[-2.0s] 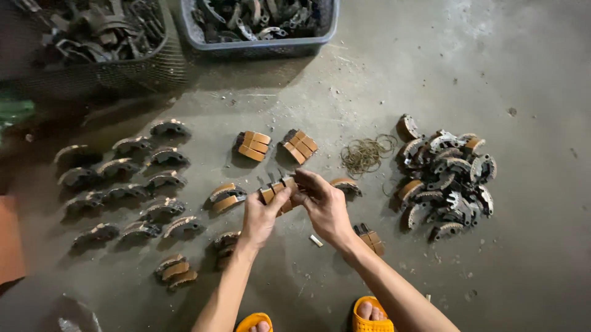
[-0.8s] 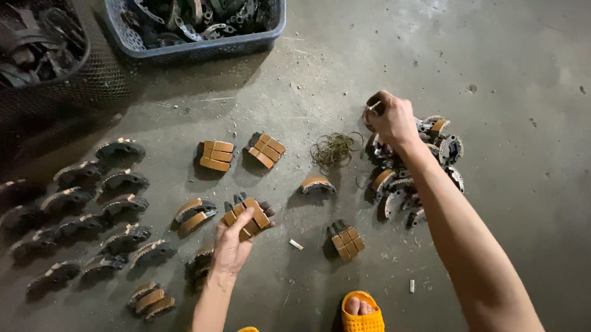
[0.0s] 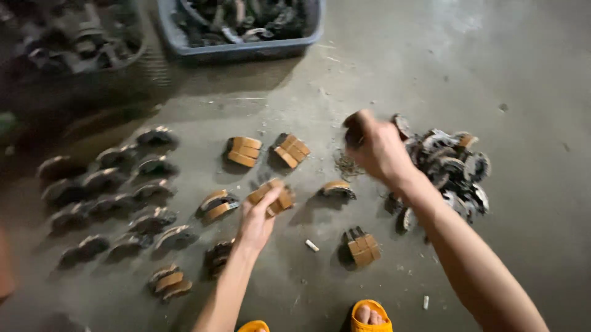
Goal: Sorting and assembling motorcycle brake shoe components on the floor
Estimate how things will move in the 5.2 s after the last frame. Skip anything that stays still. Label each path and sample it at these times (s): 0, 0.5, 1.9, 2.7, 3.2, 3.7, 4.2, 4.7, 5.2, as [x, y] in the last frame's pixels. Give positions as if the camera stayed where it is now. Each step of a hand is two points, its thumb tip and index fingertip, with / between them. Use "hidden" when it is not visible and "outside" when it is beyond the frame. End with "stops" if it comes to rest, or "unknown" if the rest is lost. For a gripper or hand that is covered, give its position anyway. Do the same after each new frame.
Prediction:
set of three brown-lined brake shoes: [271, 197] [259, 182] [275, 162] [276, 187] [309, 242] [332, 250] [293, 203] [275, 196] [271, 185]
thin rubber band: [349, 134] [279, 186] [271, 178] [297, 213] [314, 228] [333, 249] [294, 204] [275, 196] [273, 186]
left hand: [277, 187]/[277, 185] [275, 189]/[269, 180] [277, 179]/[281, 181] [290, 211]/[293, 194] [300, 273]/[315, 235] [329, 259]/[333, 253] [288, 204]/[297, 211] [284, 198]/[284, 204] [272, 192]/[278, 188]
right hand: [348, 149]/[349, 131] [285, 199]/[281, 178] [305, 176]/[273, 166] [302, 238]/[293, 216] [321, 224]/[320, 217] [306, 209]/[298, 194] [280, 228]/[290, 197] [280, 209]/[281, 185] [281, 207]/[279, 162]

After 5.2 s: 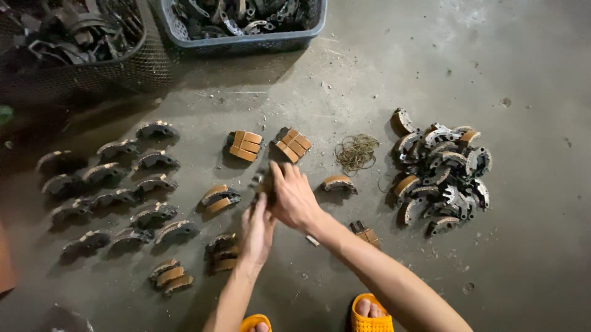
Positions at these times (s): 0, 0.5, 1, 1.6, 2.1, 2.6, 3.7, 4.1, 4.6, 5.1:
set of three brown-lined brake shoes: [265, 184] [266, 166] stops
set of three brown-lined brake shoes: [170, 277] [170, 277] [170, 277] [176, 280] [223, 221] [286, 205] [271, 220] [267, 225] [269, 226] [281, 219]
thin rubber band: [268, 185] [268, 175] [267, 166] stops
left hand: [265, 193]/[272, 189] [245, 266]/[246, 262] [215, 330]/[221, 326] outside/[232, 331] [198, 235]/[227, 215] [302, 216]/[302, 210] [276, 223]/[287, 207] [269, 220]/[281, 225] [273, 221]/[281, 223] [292, 218]/[298, 230]
right hand: [275, 208]/[272, 162] [267, 225]/[261, 212] [186, 260]/[182, 257] [168, 293]/[165, 281] [208, 239]/[219, 214] [291, 224]/[292, 185] [294, 247]/[294, 215] [316, 220]/[297, 211] [316, 220]/[297, 214] [296, 234]/[299, 209]

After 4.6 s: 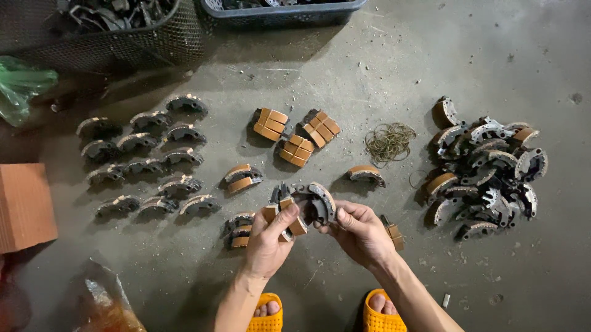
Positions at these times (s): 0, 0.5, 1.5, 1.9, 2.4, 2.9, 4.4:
set of three brown-lined brake shoes: [292, 211] [307, 205] [307, 187] [289, 187] [284, 192] [293, 189] [275, 182]
thin rubber band: hidden hidden hidden hidden [400, 107] [412, 100] [305, 189]
left hand: [292, 211]/[301, 213] [312, 211]/[319, 222] [310, 183]/[315, 177] [290, 182]/[302, 176] [289, 188]/[300, 178] [302, 188]/[309, 189] [304, 180]/[301, 176]
right hand: [339, 214]/[320, 203] [316, 226]/[324, 199] [341, 176]/[337, 163] [394, 122]/[401, 111] [412, 111]/[415, 103] [425, 95]/[422, 89] [318, 191]/[318, 174]

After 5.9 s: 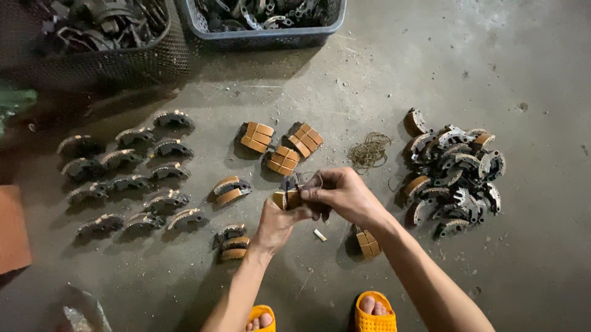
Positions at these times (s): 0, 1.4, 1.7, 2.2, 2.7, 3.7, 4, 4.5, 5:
set of three brown-lined brake shoes: [289, 195] [289, 226] [265, 220] [251, 211] [295, 147] [277, 170] [277, 177] [269, 176] [282, 171]
thin rubber band: [309, 183] [305, 205] [309, 177] [309, 177] [309, 177] [309, 177] [309, 177] [309, 177] hidden
thin rubber band: hidden hidden hidden hidden [367, 120] [318, 165] [304, 173] [305, 161] [298, 177]
left hand: [318, 211]/[312, 202] [293, 243]/[307, 230] [276, 235]/[286, 218] [258, 218]/[267, 206] [314, 156]/[311, 146] [281, 176]/[291, 163] [280, 189]/[292, 178] [275, 181]/[283, 167] [297, 180]/[301, 170]
right hand: [304, 194]/[309, 196] [304, 193]/[304, 194] [338, 162]/[333, 147] [364, 129]/[368, 135] [369, 124]/[365, 118] [333, 154]/[330, 137] [307, 177]/[301, 164] [342, 149]/[335, 156] [316, 178]/[286, 162]

